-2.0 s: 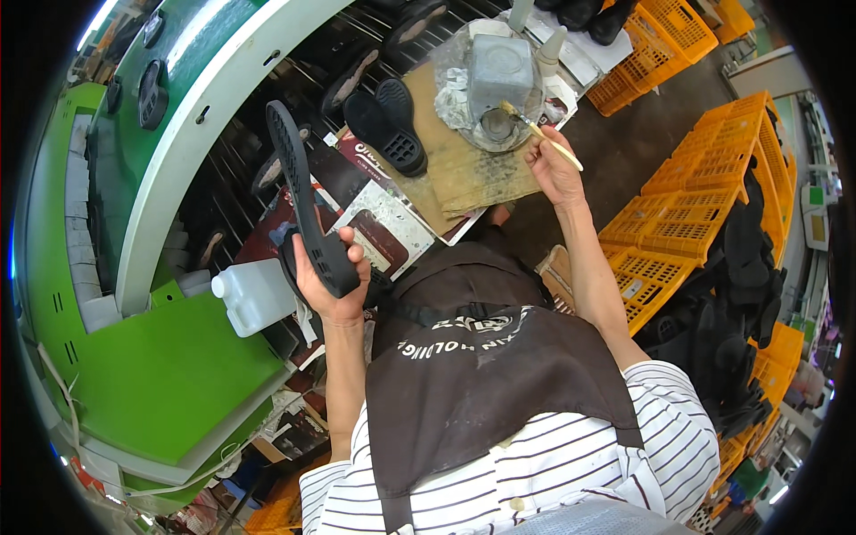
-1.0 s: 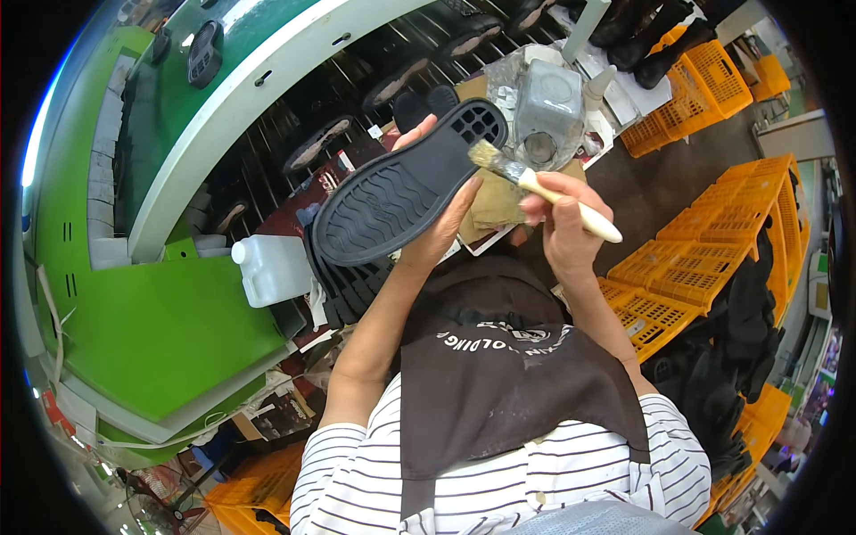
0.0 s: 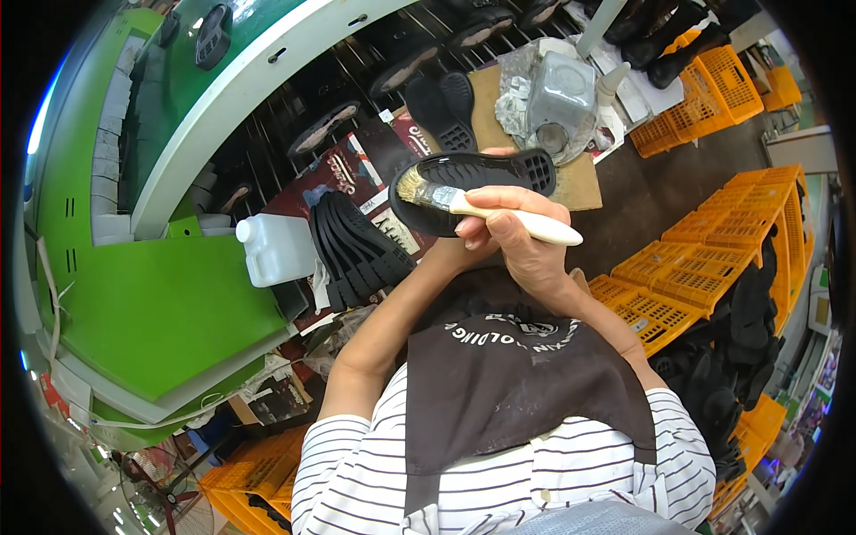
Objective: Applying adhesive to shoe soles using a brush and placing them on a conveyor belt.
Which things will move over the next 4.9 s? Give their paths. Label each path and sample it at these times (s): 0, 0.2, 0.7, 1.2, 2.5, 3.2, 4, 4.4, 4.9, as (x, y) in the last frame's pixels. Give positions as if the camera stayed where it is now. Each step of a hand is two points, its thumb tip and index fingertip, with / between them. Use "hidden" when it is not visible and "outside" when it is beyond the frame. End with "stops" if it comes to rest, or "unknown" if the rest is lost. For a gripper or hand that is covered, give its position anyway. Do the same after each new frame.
white-handled glue brush: (488, 211) (498, 189) (507, 121) (497, 134) (472, 232) (476, 239) (555, 171) (515, 178) (491, 248)
black rubber shoe sole: (471, 185) (464, 192) (467, 187) (443, 189) (433, 196) (465, 254) (436, 209) (445, 213) (432, 204)
left hand: (519, 208)/(509, 166) (518, 252)/(510, 208) (481, 240)/(494, 210) (401, 192)/(443, 195) (397, 176)/(434, 172) (457, 221)/(481, 234) (399, 189)/(449, 206) (404, 191)/(465, 206) (400, 198)/(449, 198)
right hand: (488, 215)/(470, 193) (499, 193)/(480, 173) (506, 115)/(486, 109) (492, 129)/(476, 126) (465, 237)/(448, 229) (491, 260)/(468, 255) (555, 198)/(541, 194) (521, 199)/(502, 193) (491, 254)/(473, 246)

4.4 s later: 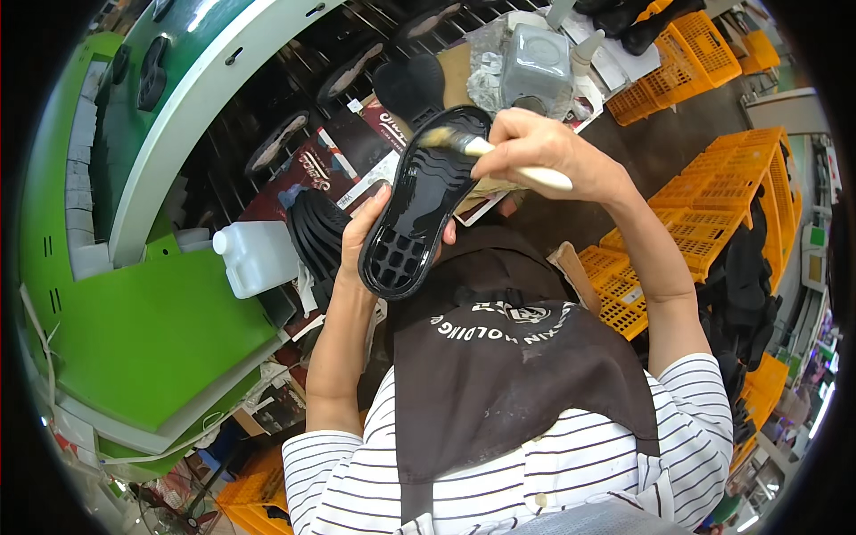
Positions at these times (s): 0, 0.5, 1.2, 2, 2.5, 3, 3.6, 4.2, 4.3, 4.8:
white-handled glue brush: (495, 156) (477, 232) (488, 151) (457, 189) (461, 158) (644, 133) (643, 155) (640, 156) (629, 150) (540, 154)
black rubber shoe sole: (424, 201) (410, 192) (424, 207) (403, 189) (409, 175) outside outside outside outside hidden
left hand: (379, 182)/(444, 191) (375, 189)/(428, 184) (385, 199)/(441, 205) (370, 192)/(417, 187) (373, 183)/(419, 177) outside outside outside outside (405, 236)/(399, 223)
right hand: (504, 178)/(483, 173) (478, 240)/(458, 233) (482, 167)/(474, 158) (458, 194)/(448, 197) (456, 180)/(443, 174) (642, 129)/(628, 119) (643, 150)/(634, 146) (637, 151)/(627, 146) (628, 146)/(617, 141) (537, 149)/(524, 142)

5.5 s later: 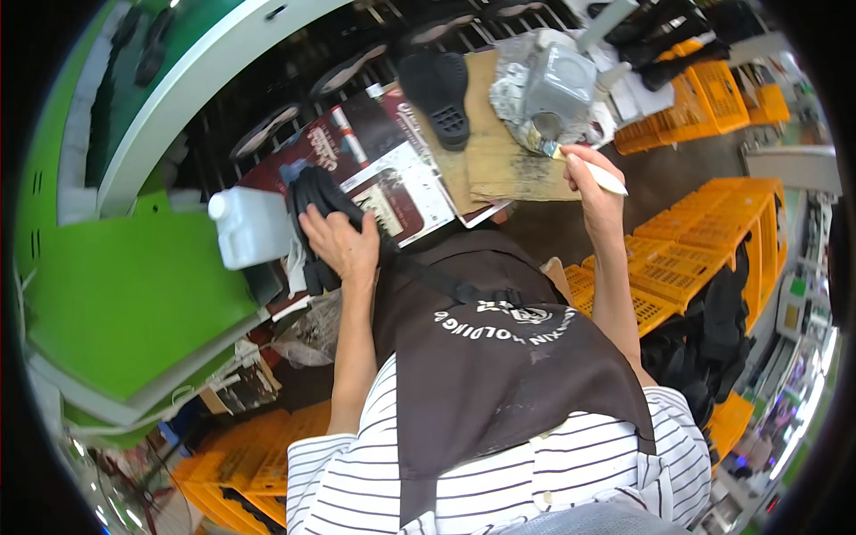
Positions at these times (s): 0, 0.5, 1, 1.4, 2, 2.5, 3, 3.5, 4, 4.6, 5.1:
white-handled glue brush: (578, 162) (576, 127) (583, 135) (591, 144) (570, 156) (566, 153) (586, 147) (548, 162) (514, 188) (524, 160) (528, 111)
black rubber shoe sole: (345, 214) (352, 200) (331, 184) (342, 183) (397, 167) (409, 155) (428, 130) (470, 149) (482, 153) (483, 182) (483, 187)
left hand: (367, 216)/(342, 219) (347, 212)/(340, 222) (315, 199)/(327, 194) (315, 184)/(342, 154) (374, 180)/(393, 143) (427, 174)/(406, 130) (479, 147)/(434, 86) (518, 159)/(482, 98) (521, 164)/(498, 120) (526, 240)/(518, 196) (472, 210)/(497, 192)
right hand: (572, 157)/(563, 150) (570, 111)/(567, 125) (585, 118)/(574, 128) (593, 131)/(581, 133) (563, 160)/(560, 150) (579, 156)/(571, 149) (609, 151)/(589, 139) (558, 158)/(536, 148) (521, 179)/(492, 173) (515, 150)/(497, 153) (522, 102)/(504, 108)

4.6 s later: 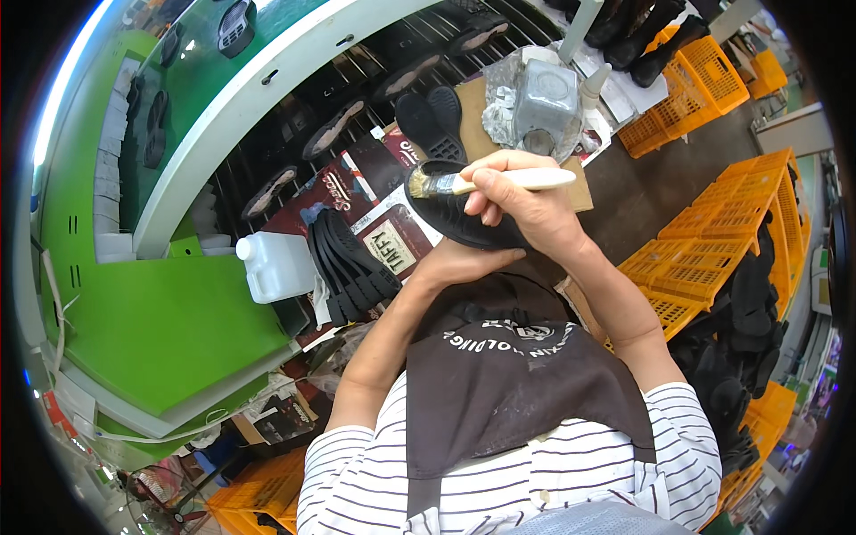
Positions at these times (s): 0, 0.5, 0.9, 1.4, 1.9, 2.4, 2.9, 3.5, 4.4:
white-handled glue brush: (491, 182) (495, 135) (478, 175) (466, 220) (466, 237) (477, 245) (498, 241) (507, 235) (504, 190)
black rubber shoe sole: (468, 207) (462, 212) (437, 210) (418, 201) (435, 218) (466, 258) (473, 268) (445, 232) (441, 224)
left hand: (519, 257)/(508, 216) (454, 234)/(485, 214) (395, 205)/(454, 207) (378, 194)/(427, 188) (397, 193)/(441, 192) (466, 230)/(493, 245) (473, 231)/(494, 252) (407, 200)/(466, 226) (402, 209)/(451, 208)
right hand: (479, 174)/(467, 179) (486, 128)/(474, 136) (469, 169)/(458, 173) (454, 216)/(447, 224) (458, 236)/(448, 239) (486, 264)/(469, 250) (514, 263)/(497, 261) (517, 253)/(497, 249) (496, 211)/(485, 202)

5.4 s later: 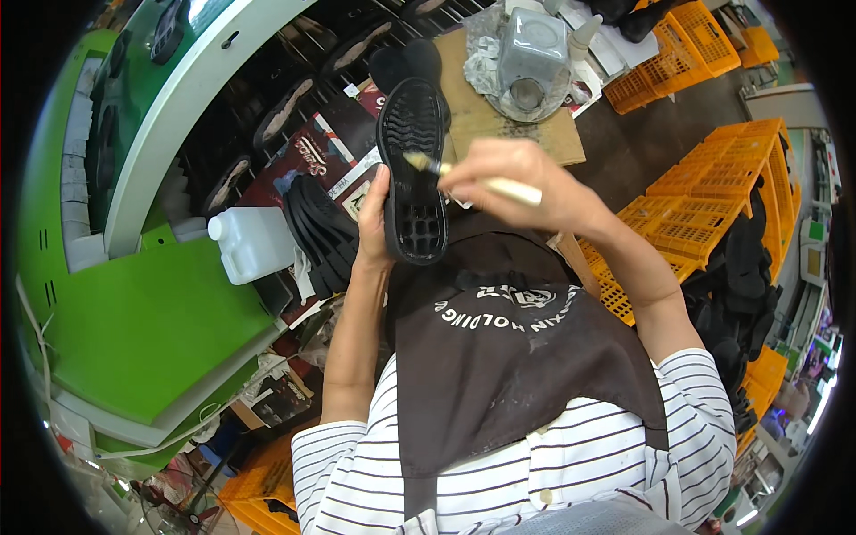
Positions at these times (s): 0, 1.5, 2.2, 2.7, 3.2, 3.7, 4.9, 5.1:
white-handled glue brush: (473, 178) (495, 168) (544, 131) (569, 144) (566, 144) (558, 140) (517, 146) (509, 139)
black rubber shoe sole: (413, 170) (341, 155) (409, 171) (389, 127) (421, 87) (417, 79) stops
black rubber shoe sole: hidden hidden (320, 206) (320, 206) (320, 206) (320, 206) (323, 249) (312, 228)
left hand: (372, 167)/(420, 163) (307, 188)/(366, 143) (375, 175)/(418, 160) (358, 131)/(394, 115) (390, 65)/(412, 74) (397, 105)/(399, 104) (314, 227)/(291, 214) (292, 216)/(291, 205)
right hand: (464, 202)/(457, 193) (497, 178)/(479, 172) (548, 129)/(529, 125) (574, 141)/(559, 136) (575, 141)/(562, 137) (563, 134)/(547, 129) (517, 143)/(505, 143) (501, 135)/(484, 137)

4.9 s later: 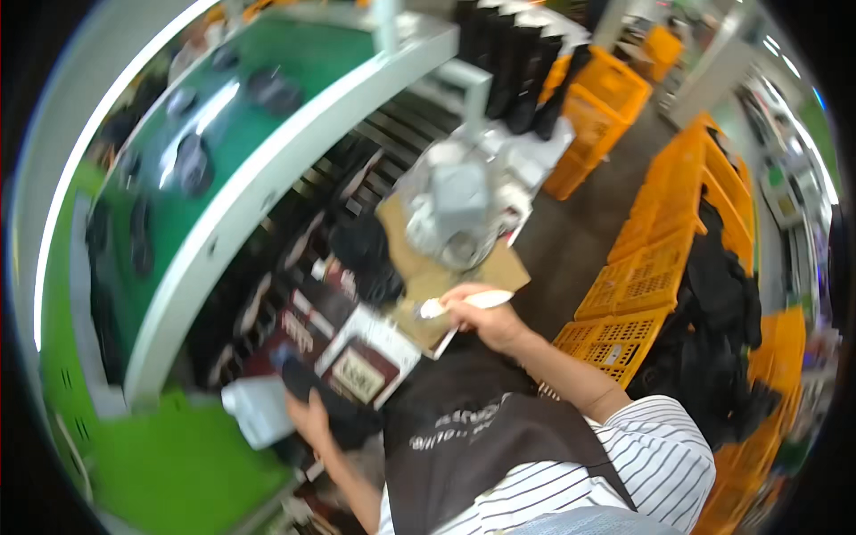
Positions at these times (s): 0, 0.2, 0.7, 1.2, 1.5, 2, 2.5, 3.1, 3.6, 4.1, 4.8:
white-handled glue brush: (461, 304) (454, 300) (457, 306) (444, 305) (441, 307) (450, 309) (457, 313) (450, 320) (443, 324) (438, 326) (429, 330)
black rubber shoe sole: (325, 401) (313, 385) (319, 371) (324, 379) (324, 377) (324, 377) (326, 379) (327, 380) (326, 380) (331, 379) (323, 376)
left hand: (313, 381)/(292, 372) (293, 374)/(290, 364) (299, 359)/(301, 354) (324, 397)/(310, 390) (332, 399)/(318, 390) (331, 401)/(314, 394) (333, 381)/(316, 373) (332, 385)/(316, 378) (325, 396)/(310, 390) (308, 404)/(300, 396) (324, 359)/(298, 356)
right hand: (461, 302)/(452, 303) (446, 301)/(435, 303) (445, 304)/(434, 305) (435, 306)/(424, 308) (429, 306)/(418, 308) (438, 310)/(428, 310) (446, 318)/(431, 314) (441, 325)/(428, 322) (431, 329)/(419, 326) (427, 329)/(415, 328) (416, 333)/(406, 333)

